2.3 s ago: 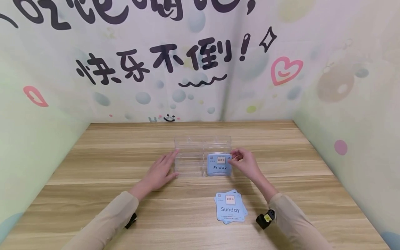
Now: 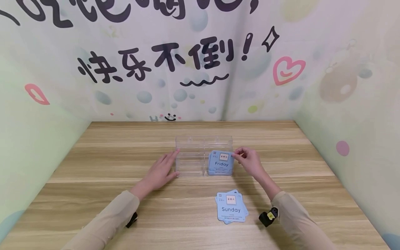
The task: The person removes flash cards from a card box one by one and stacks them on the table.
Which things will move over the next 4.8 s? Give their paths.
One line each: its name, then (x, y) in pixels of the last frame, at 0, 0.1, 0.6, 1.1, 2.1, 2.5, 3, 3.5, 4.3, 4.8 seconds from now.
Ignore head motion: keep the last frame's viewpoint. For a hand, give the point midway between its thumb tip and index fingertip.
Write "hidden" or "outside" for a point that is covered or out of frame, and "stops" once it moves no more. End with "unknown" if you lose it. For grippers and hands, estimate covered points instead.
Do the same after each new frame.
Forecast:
blue Friday flash card: (221, 162) (221, 162) (221, 159) (220, 162) (225, 177) (228, 184) (230, 192) (230, 201) (230, 206) (232, 207)
right hand: (232, 155) (232, 154) (232, 153) (232, 156) (237, 169) (239, 174) (240, 182) (239, 189) (239, 193) (238, 193)

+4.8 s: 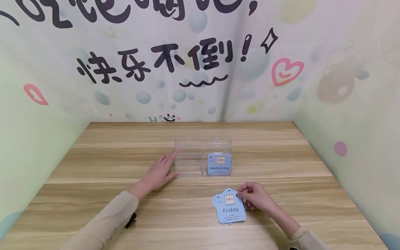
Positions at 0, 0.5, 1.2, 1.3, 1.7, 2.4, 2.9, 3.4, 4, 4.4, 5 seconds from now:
right hand: (237, 193) (238, 193) (242, 188) (242, 188) (242, 186) (240, 182) (236, 177) (235, 174) (235, 165) (234, 162) (231, 158)

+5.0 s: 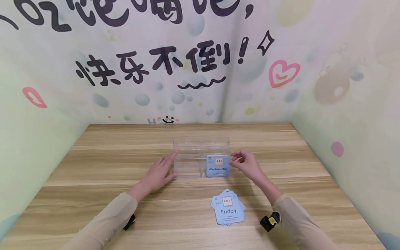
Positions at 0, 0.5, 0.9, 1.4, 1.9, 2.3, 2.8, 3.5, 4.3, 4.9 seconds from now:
blue Wednesday flash card: (218, 166) (218, 166) (218, 166) (218, 166) (219, 164) (220, 162) (219, 161) (217, 166) (219, 177) (222, 185)
right hand: (229, 159) (228, 159) (227, 159) (226, 157) (228, 155) (230, 154) (230, 153) (229, 159) (231, 168) (234, 175)

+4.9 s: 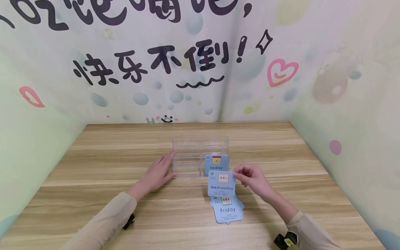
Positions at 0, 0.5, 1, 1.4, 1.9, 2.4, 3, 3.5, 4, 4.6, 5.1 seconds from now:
blue Wednesday flash card: (221, 184) (223, 192) (223, 198) (224, 203) stops
right hand: (233, 174) (232, 181) (232, 187) (233, 190) (234, 194) (234, 194) (236, 193) (237, 190) (236, 187) (236, 181) (233, 174)

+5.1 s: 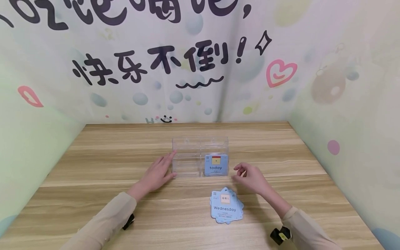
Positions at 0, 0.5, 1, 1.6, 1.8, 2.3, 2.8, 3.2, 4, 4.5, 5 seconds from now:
right hand: (233, 174) (231, 168) (230, 165) (227, 161) (226, 159) (226, 157) (224, 158) (224, 158) (228, 155) stops

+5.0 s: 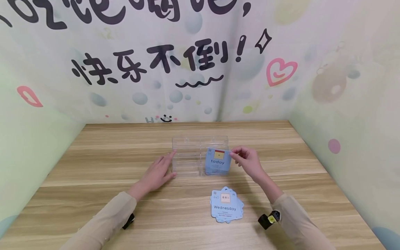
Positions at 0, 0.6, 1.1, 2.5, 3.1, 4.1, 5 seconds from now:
blue today flash card: (218, 160) (219, 167) (219, 173) (223, 191) (223, 197) (224, 204) (225, 205)
right hand: (230, 154) (231, 161) (232, 164) (232, 180) (232, 185) (233, 192) (233, 193)

